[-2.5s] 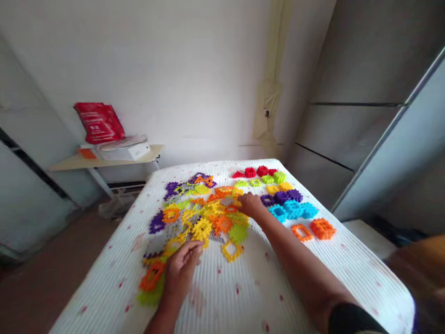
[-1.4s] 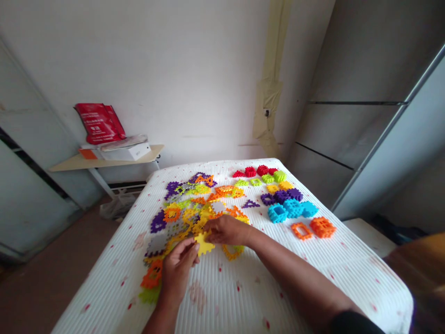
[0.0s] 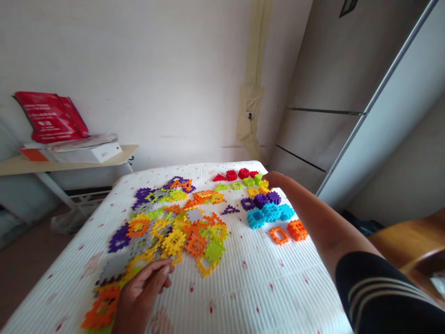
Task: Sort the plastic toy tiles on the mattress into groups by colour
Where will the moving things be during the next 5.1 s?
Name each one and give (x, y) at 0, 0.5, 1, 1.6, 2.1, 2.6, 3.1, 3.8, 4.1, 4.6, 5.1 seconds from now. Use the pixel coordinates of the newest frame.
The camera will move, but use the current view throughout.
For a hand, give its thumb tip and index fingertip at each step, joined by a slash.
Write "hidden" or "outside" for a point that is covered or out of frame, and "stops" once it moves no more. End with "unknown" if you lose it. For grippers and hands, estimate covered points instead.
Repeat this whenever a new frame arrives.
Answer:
solid yellow square tile: hidden hidden hidden hidden hidden hidden (178, 223) (212, 256) (210, 259) (214, 263) (268, 180)
left hand: (168, 266)/(171, 264) (170, 267)/(171, 265) (169, 267)/(171, 265) (168, 267)/(172, 266) (168, 238)/(177, 233) (179, 232)/(183, 222) (172, 222)/(176, 221) (207, 252)/(199, 228) (207, 254)/(196, 227) (210, 246)/(196, 225) (202, 242)/(194, 228)

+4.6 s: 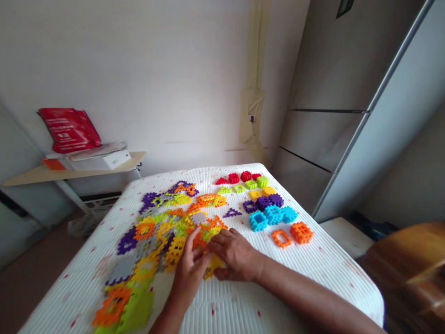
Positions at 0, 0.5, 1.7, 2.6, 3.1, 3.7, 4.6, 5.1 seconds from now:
solid yellow square tile: (214, 264) (268, 183) hidden hidden hidden (269, 191) stops
left hand: (211, 248)/(199, 228) (203, 244)/(196, 230) (203, 245)/(198, 234) (202, 245)/(200, 236) (202, 246)/(200, 237) (175, 242)/(177, 237) (168, 245)/(173, 239) (189, 243)/(186, 228)
right hand: (215, 274)/(206, 251) (270, 189)/(265, 179) (260, 192)/(269, 184) (263, 194)/(269, 186) (260, 186)/(267, 180) (221, 248)/(227, 255) stops

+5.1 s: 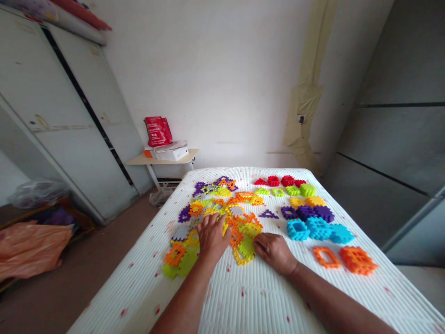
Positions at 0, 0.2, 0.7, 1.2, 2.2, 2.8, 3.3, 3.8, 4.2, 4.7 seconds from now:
solid yellow square tile: hidden hidden hidden hidden hidden hidden hidden (212, 206) (234, 235) (233, 238)
orange window tile: (236, 238) (236, 238) (233, 246) (229, 256) stops
grey square tile: (237, 211) (237, 211) (237, 215) (237, 215) hidden (238, 239) (238, 239) (238, 239) hidden hidden
left hand: (228, 228)/(226, 216) (237, 222)/(235, 208) (235, 232)/(238, 222) (233, 222)/(237, 217) (237, 242)/(245, 234) (197, 204)/(195, 202) (196, 205)/(201, 199) (206, 207)/(211, 204) (223, 237)/(231, 240) (229, 248)/(232, 232)

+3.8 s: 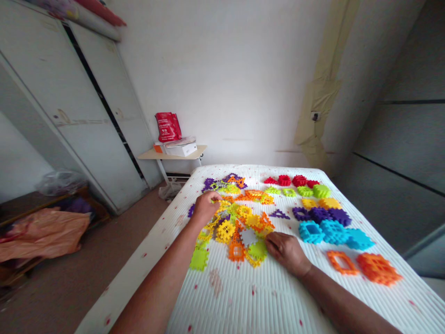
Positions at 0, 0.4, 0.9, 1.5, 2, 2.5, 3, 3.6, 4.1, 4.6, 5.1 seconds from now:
solid yellow square tile: (222, 203) (245, 233) (243, 236) (245, 238) (248, 238) (248, 239) (249, 234) (260, 241) (255, 243) (257, 239) (332, 191)
left hand: (216, 203)/(221, 201) (234, 235)/(242, 238) (239, 246)/(242, 230) (232, 245)/(243, 229) (238, 248)/(244, 229) (241, 250)/(246, 231) (241, 245)/(246, 228) (247, 247)/(252, 232) (247, 240)/(243, 227) (250, 237)/(242, 228) (242, 231)/(236, 224)
right hand: (266, 241)/(268, 247) (267, 240)/(268, 247) (267, 240)/(269, 247) (267, 240)/(268, 247) (266, 239)/(267, 246) (266, 240)/(267, 246) (268, 237)/(266, 238) (262, 254)/(258, 234) (262, 254)/(257, 235) (251, 247)/(255, 233) (327, 195)/(337, 191)

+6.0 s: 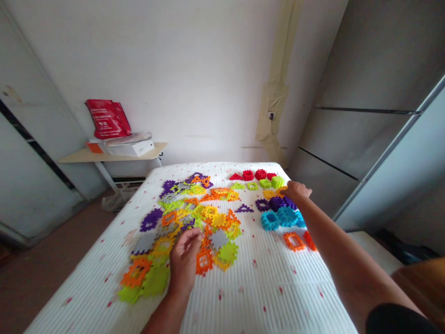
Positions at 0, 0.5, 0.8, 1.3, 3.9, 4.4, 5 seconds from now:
yellow plastic tile: hidden (216, 220) (219, 219) (206, 222) (281, 188) (282, 190) (284, 191)
left hand: (200, 236)/(199, 232) (216, 226)/(220, 227) (215, 227)/(217, 227) (204, 224)/(209, 223) (206, 218)/(198, 209) (193, 216)/(190, 210) (199, 228)/(198, 221)
right hand: (281, 190)/(288, 186) (239, 239)/(242, 245) (239, 241)/(240, 247) (239, 238)/(235, 236) (277, 187)/(279, 184) (271, 194)/(261, 186) (231, 238)/(230, 244)

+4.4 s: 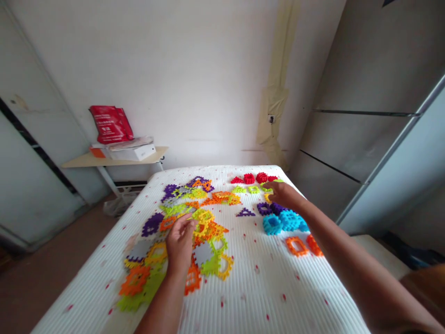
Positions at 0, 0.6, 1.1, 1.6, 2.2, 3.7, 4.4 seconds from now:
yellow openwork tile: hidden hidden hidden (205, 220) (186, 220) (193, 223) (196, 222)
left hand: (194, 220)/(191, 214) (201, 233)/(199, 225) (200, 232)/(196, 222) (203, 228)/(201, 212) (185, 225)/(180, 211) (191, 226)/(194, 217) (194, 222)/(193, 222)
right hand: (272, 198)/(262, 189) (233, 243)/(232, 249) (232, 243)/(232, 249) (233, 243)/(232, 249) (233, 243)/(232, 248) (217, 212)/(214, 210) (198, 236)/(194, 217)

